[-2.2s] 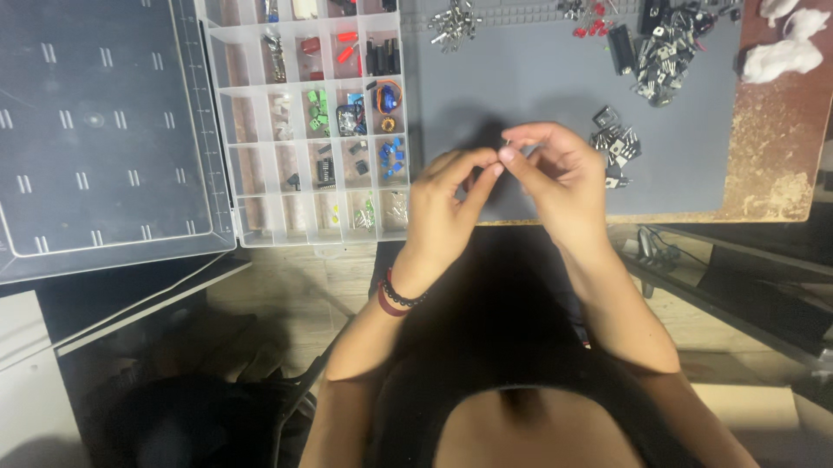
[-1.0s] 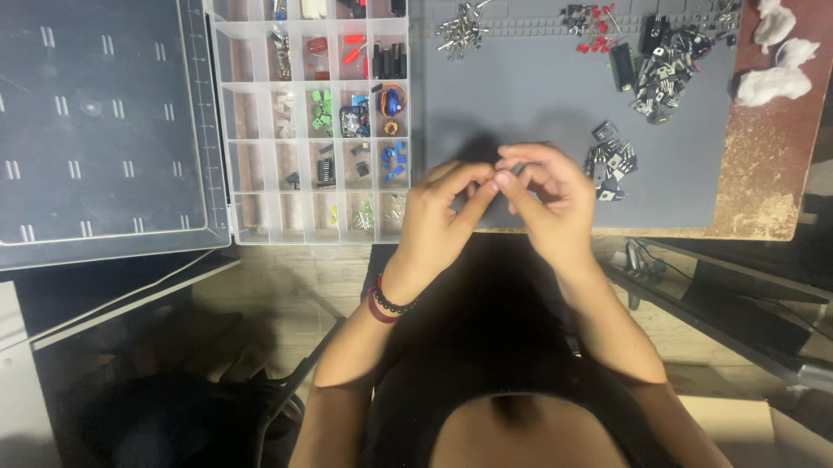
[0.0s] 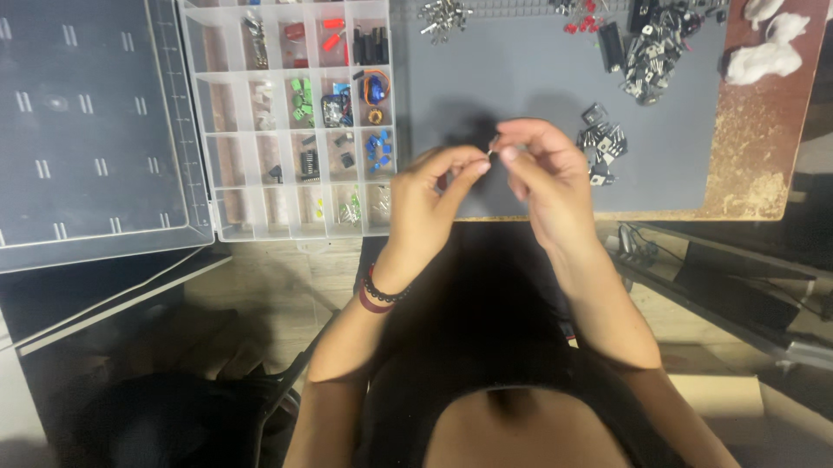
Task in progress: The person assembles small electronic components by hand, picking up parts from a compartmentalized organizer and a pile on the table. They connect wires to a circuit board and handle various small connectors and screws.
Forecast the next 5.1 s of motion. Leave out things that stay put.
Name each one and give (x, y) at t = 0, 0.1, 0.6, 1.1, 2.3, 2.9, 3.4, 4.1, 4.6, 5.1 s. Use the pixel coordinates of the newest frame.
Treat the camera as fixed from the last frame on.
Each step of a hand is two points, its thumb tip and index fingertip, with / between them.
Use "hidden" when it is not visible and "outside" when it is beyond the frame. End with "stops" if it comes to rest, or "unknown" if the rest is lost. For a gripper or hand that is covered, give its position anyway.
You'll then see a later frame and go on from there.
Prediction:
small LED with wire legs: (492, 147) (489, 155) (484, 159) (489, 163) (488, 168) (458, 157) (327, 175) hidden hidden hidden
left hand: (485, 166)/(483, 158) (487, 166)/(484, 158) (484, 164)/(483, 164) (485, 167)/(482, 168) (477, 180)/(482, 170) (440, 170)/(460, 169) (327, 188)/(327, 180) (310, 221)/(302, 220) (312, 202)/(310, 209) (351, 195)/(349, 202)
right hand: (504, 149)/(502, 128) (487, 160)/(489, 143) (488, 153)/(489, 143) (484, 157)/(489, 159) (497, 154)/(487, 170) (505, 147)/(484, 156) (479, 153)/(477, 168) (482, 148)/(482, 158) (602, 61)/(621, 32) (608, 54)/(619, 30)

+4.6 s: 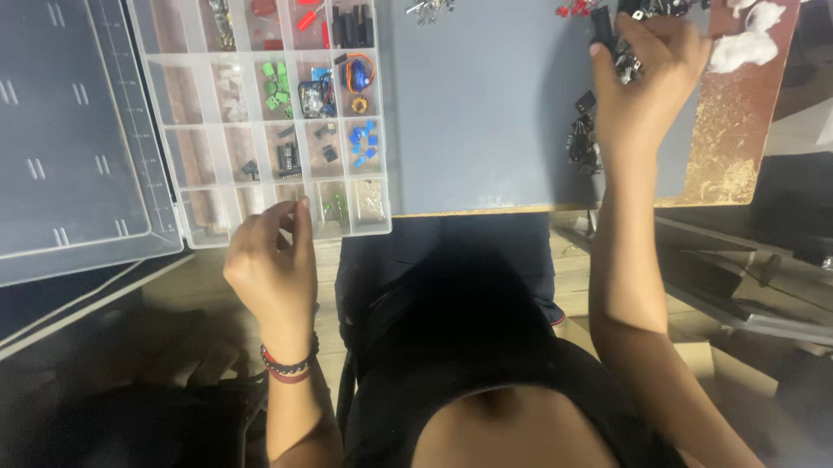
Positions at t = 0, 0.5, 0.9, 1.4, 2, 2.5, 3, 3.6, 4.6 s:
small LED with wire legs: hidden hidden hidden hidden (444, 184) (462, 183) (466, 173) (466, 171) (467, 160)
left hand: (298, 202)/(296, 209) (343, 194)/(340, 201) (360, 195)/(356, 202) (419, 179)/(428, 163) (440, 189)/(443, 187) (449, 183)/(452, 184) (467, 180)/(464, 177) (463, 167)/(468, 167) (462, 164)/(459, 164)
right hand: (598, 48)/(620, 18) (602, 41)/(617, 16) (593, 33)/(594, 32) (537, 109)/(528, 119) (451, 179)/(449, 184) (474, 170)/(466, 172) (472, 167)/(466, 162) (476, 167)/(467, 174) (474, 154)/(466, 164)

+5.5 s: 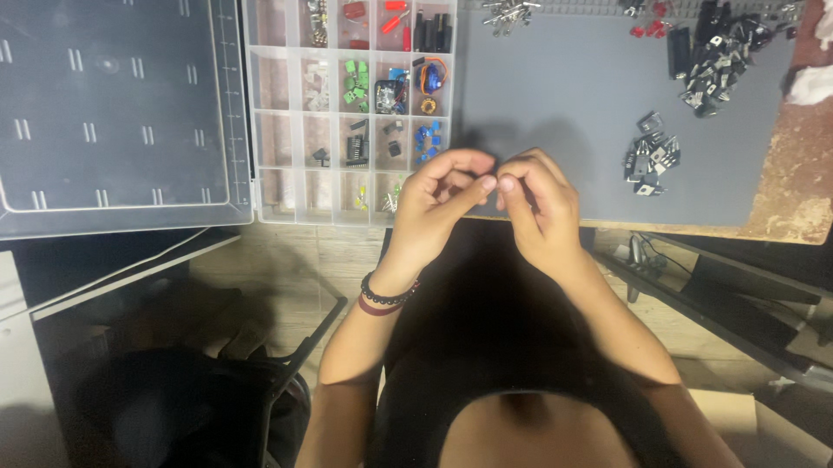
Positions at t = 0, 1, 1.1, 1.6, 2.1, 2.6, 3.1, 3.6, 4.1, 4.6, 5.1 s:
small LED with wire legs: (497, 182) (485, 195) (479, 198) (391, 191) hidden hidden hidden hidden hidden hidden hidden
black multi-pin D-sub connector: (678, 52) (678, 52) (678, 52) (678, 52) (678, 52) (678, 52) (648, 86) (555, 136) (543, 136) (529, 153) (536, 156)
left hand: (491, 182)/(490, 165) (482, 193)/(491, 191) (474, 196)/(482, 192) (389, 198)/(386, 198) (400, 189)/(390, 194) (517, 202)/(511, 205) (580, 184)/(576, 169) (555, 159)/(556, 115) (541, 156)/(539, 125) (532, 173)/(525, 142) (528, 159)/(537, 143)
right hand: (505, 174)/(495, 188) (494, 187)/(489, 212) (485, 191)/(480, 214) (494, 181)/(479, 194) (572, 133)/(564, 139) (677, 60)/(697, 35) (626, 84)/(653, 64) (547, 135)/(574, 117) (547, 134)/(555, 117) (535, 161)/(548, 135) (543, 154)/(549, 141)

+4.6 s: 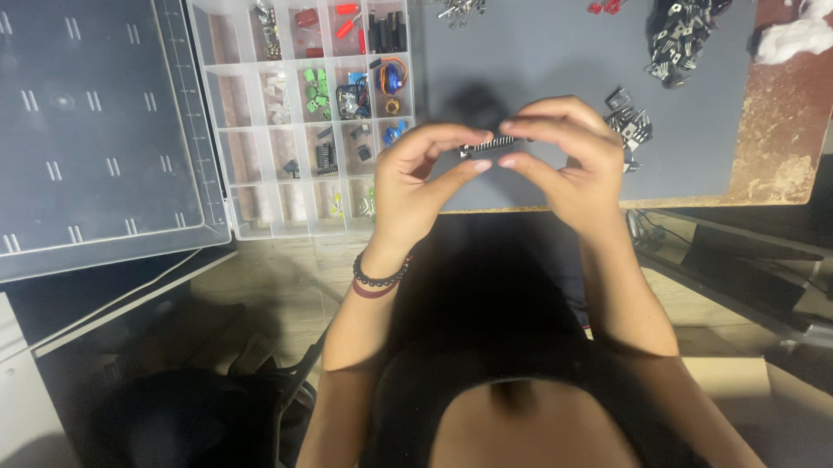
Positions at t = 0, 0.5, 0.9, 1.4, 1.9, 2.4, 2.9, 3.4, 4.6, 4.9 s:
black multi-pin D-sub connector: (488, 144) (493, 147) (487, 144) (498, 112) (494, 110) (491, 112) (490, 117) (498, 113) (502, 142) (513, 128)
left hand: (493, 165)/(482, 134) (486, 151)/(491, 135) (489, 155)/(487, 131) (500, 126)/(486, 90) (492, 122)/(476, 92) (487, 122)/(463, 98) (489, 122)/(471, 91) (490, 124)/(483, 94) (505, 154)/(500, 121) (487, 134)/(497, 127)
right hand: (496, 152)/(506, 125) (501, 145)/(505, 131) (496, 147)/(503, 126) (504, 123)/(509, 101) (492, 142)/(511, 102) (498, 137)/(526, 90) (500, 134)/(511, 102) (520, 122)/(521, 95) (519, 140)/(522, 115) (528, 126)/(521, 118)

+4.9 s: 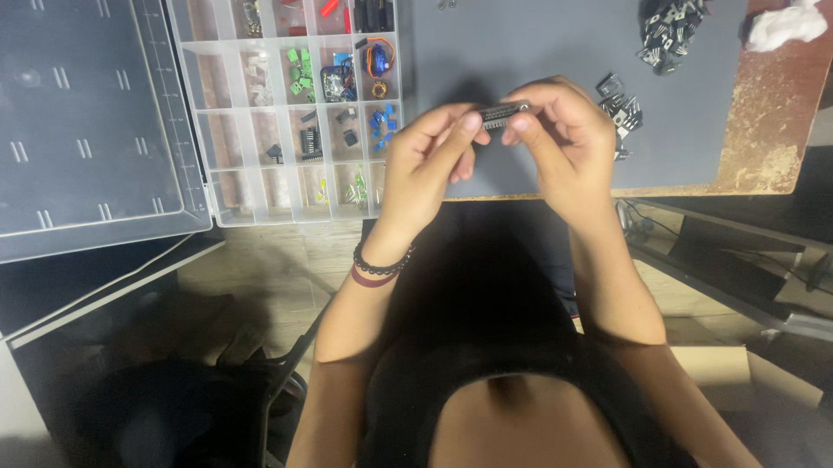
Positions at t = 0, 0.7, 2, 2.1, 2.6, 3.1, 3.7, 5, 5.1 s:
black multi-pin D-sub connector: (500, 116) (491, 129) (516, 132) (520, 136) (513, 128) (514, 122) (509, 136) (517, 128) (519, 127)
left hand: (473, 121)/(484, 115) (500, 131)/(503, 123) (512, 160)/(519, 143) (504, 154)/(516, 153) (493, 130)/(508, 127) (512, 146)/(499, 100) (481, 138)/(480, 109) (487, 144)/(483, 121) (487, 145)/(482, 120)
right hand: (514, 114)/(508, 105) (492, 132)/(497, 116) (537, 121)/(502, 120) (537, 133)/(503, 113) (511, 136)/(516, 112) (502, 127)/(520, 117) (512, 142)/(532, 124) (539, 131)/(555, 121) (539, 132)/(565, 130)

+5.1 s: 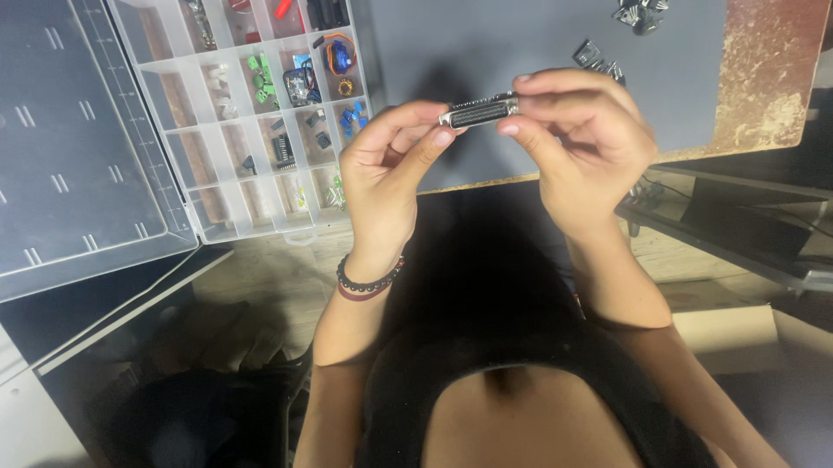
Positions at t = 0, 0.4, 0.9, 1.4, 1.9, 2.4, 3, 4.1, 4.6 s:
black multi-pin D-sub connector: (479, 112) (482, 116) (478, 118) (461, 128) (473, 129) (441, 123) (431, 122) (450, 142) (440, 162)
left hand: (449, 134)/(441, 108) (452, 135)/(444, 111) (453, 137)/(444, 115) (446, 134)/(439, 108) (469, 146)/(453, 122) (435, 128)/(424, 95) (415, 137)/(399, 109) (444, 164)/(436, 135) (416, 183)/(412, 162)
right hand: (499, 115)/(526, 109) (501, 115)/(522, 110) (497, 118)/(514, 111) (481, 140)/(491, 128) (494, 126)/(497, 115) (466, 136)/(471, 132) (460, 125)/(460, 111) (465, 140)/(471, 128) (460, 159)/(477, 152)

